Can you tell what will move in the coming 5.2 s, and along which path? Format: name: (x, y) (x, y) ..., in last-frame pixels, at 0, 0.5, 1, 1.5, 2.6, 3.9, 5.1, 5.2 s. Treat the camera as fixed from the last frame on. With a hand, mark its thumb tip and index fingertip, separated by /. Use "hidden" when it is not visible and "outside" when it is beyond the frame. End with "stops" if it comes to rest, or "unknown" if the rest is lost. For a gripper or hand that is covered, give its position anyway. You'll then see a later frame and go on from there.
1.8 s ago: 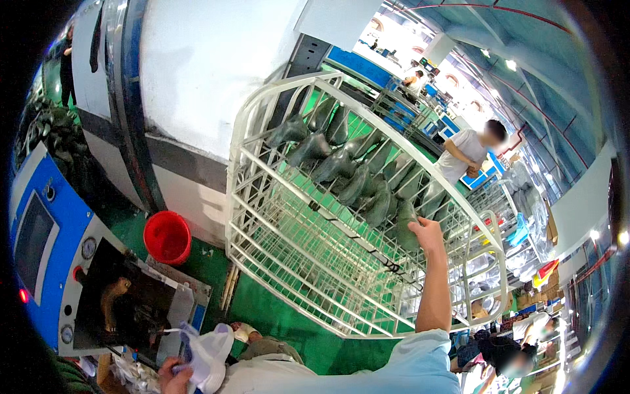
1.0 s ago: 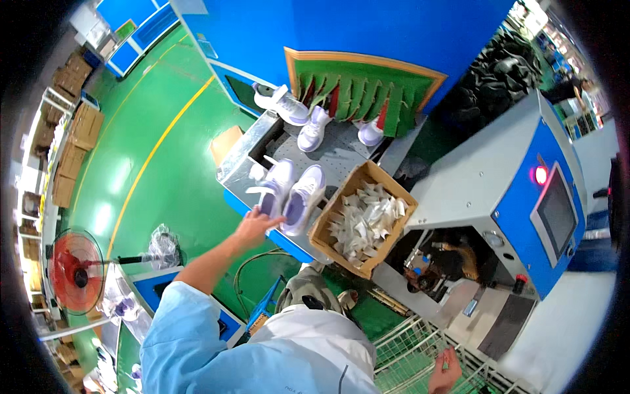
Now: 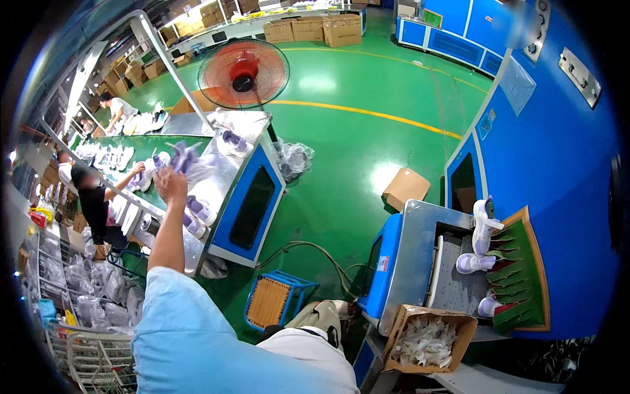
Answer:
white and lavender sneaker: (482, 227) (482, 227) (477, 226) (444, 345) outside outside outside outside
left hand: (192, 174)/(185, 172) (427, 258)/(441, 249) (482, 232)/(473, 219) (419, 338)/(433, 329) outside outside (384, 393)/(375, 392) outside
right hand: outside outside outside (452, 384)/(465, 382) outside outside outside outside

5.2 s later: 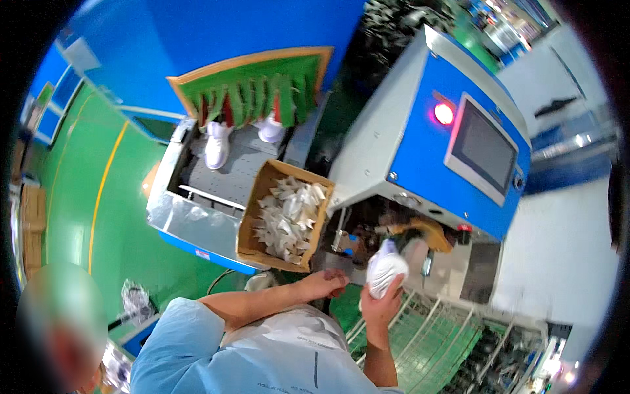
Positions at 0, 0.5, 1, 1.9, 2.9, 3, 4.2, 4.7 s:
white and lavender sneaker: (385, 272) (330, 311) (338, 322) (343, 322) (286, 282) (264, 272) (179, 206) (179, 206)
white and lavender sneaker: (217, 144) (217, 144) (217, 144) hidden hidden hidden (226, 171) (342, 276)
dark green shoe last: hidden (373, 269) (374, 326) (334, 343) (465, 335) hidden hidden hidden
left hand: (346, 278)/(346, 285) (334, 317)/(325, 307) (345, 331)/(326, 312) (352, 328)/(345, 318) (259, 277)/(260, 263) (222, 267)/(229, 256) (218, 171)/(220, 171) (315, 311)/(323, 267)
right hand: (368, 289)/(401, 273) (371, 279)/(380, 269) (368, 341)/(382, 326) (328, 343)/(327, 345) (460, 336)/(465, 342) (458, 334)/(460, 341) (397, 214)/(431, 196) (344, 281)/(345, 254)

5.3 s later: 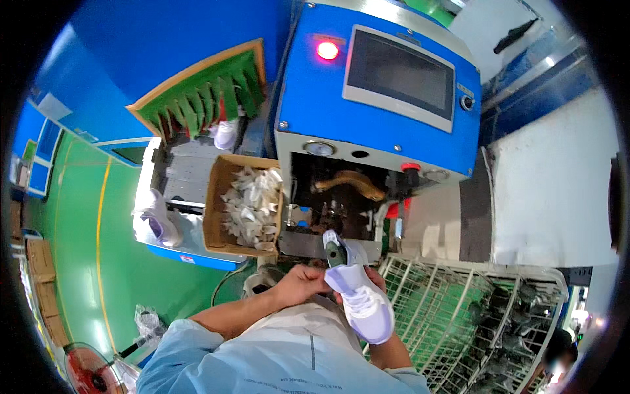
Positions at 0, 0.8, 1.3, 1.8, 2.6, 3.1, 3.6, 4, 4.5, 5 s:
white and lavender sneaker: (159, 219) (159, 219) (159, 219) (159, 219) (159, 219) (159, 219) (156, 220) (153, 222) (161, 380) hidden
white and lavender sneaker: (357, 291) (368, 259) (358, 226) (360, 223) (295, 288) (335, 303) (200, 224) (171, 214) (177, 377) hidden
dark green shoe last: (337, 256) hidden hidden hidden (359, 260) (447, 349) hidden hidden hidden hidden
left hand: (324, 285)/(325, 289) (323, 266)/(324, 260) (319, 242)/(317, 244) (294, 234)/(297, 247) (306, 297)/(292, 287) (321, 297)/(317, 291) (167, 250)/(174, 239) (179, 236)/(172, 235) (187, 390)/(181, 392) (178, 281)/(174, 277)
right hand: (346, 285)/(336, 265) (370, 250)/(393, 225) (349, 217)/(370, 190) (352, 225)/(378, 198) (356, 278)/(371, 259) (448, 345)/(460, 351) (451, 320)/(457, 324) (373, 277)/(376, 265) (320, 241)/(321, 228) (332, 139)/(348, 110)

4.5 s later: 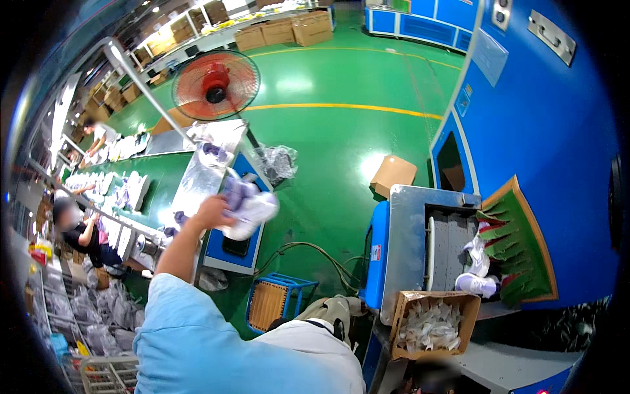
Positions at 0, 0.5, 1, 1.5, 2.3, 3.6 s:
white and lavender sneaker: (476, 285) (476, 285) (476, 288) (449, 335) outside outside
left hand: (234, 223)/(229, 212) (369, 248)/(371, 240) (472, 295)/(480, 282) (437, 334)/(441, 335) outside (411, 365)/(403, 359)
right hand: outside/(417, 392) outside outside (459, 379)/outside outside outside

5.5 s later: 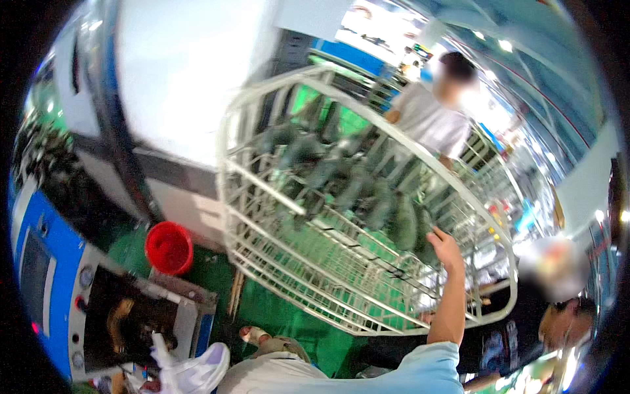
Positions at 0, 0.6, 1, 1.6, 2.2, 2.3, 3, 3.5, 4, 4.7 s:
white and lavender sneaker: (195, 371) outside outside stops
white and lavender sneaker: outside outside outside outside (177, 384) (180, 379) (161, 353) (146, 338) (139, 338) outside
dark green shoe last: hidden hidden hidden hidden (174, 371) (179, 367) hidden hidden hidden (165, 336)
left hand: (164, 383)/(164, 377) outside outside outside (196, 389)/(194, 381) (190, 381)/(197, 381) (179, 371)/(180, 367) (171, 356)/(176, 357) (164, 372)/(174, 369) outside/(202, 391)
right hand: (429, 233)/(436, 228) (92, 346)/(74, 330) (87, 354)/(67, 331) unknown

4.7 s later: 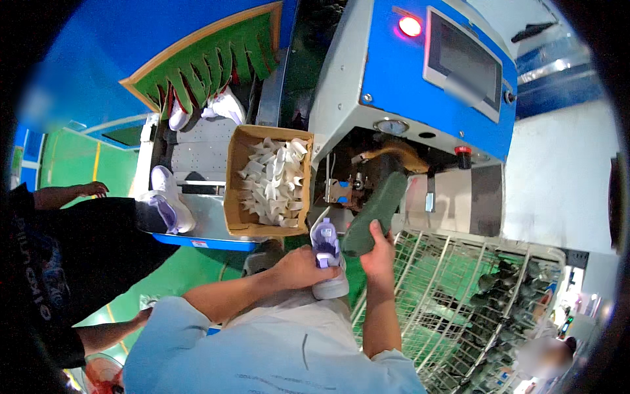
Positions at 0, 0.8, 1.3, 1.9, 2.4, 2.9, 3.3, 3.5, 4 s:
white and lavender sneaker: (169, 200) hidden hidden (163, 212) (196, 365) hidden hidden hidden hidden
white and lavender sneaker: (328, 259) (360, 263) (282, 242) (186, 209) (214, 351) hidden hidden hidden hidden
white and lavender sneaker: (226, 105) (226, 105) (226, 105) (226, 105) (226, 105) (226, 105) (226, 105) (226, 105) (200, 127)
dark green shoe last: (375, 211) outside (469, 384) hidden hidden hidden hidden hidden hidden
left hand: (338, 271)/(327, 263) (354, 253)/(352, 252) (302, 223)/(298, 215) (197, 237)/(187, 235) (229, 371)/(218, 370) outside (209, 214)/(208, 215) (211, 216)/(210, 223) (246, 131)/(226, 136)
right hand: (378, 227)/(377, 216) outside (468, 392)/outside (450, 247)/(445, 236) (382, 198)/(377, 186) (364, 195)/(358, 178) (407, 123)/(421, 100) (404, 127)/(414, 103) (398, 140)/(418, 116)

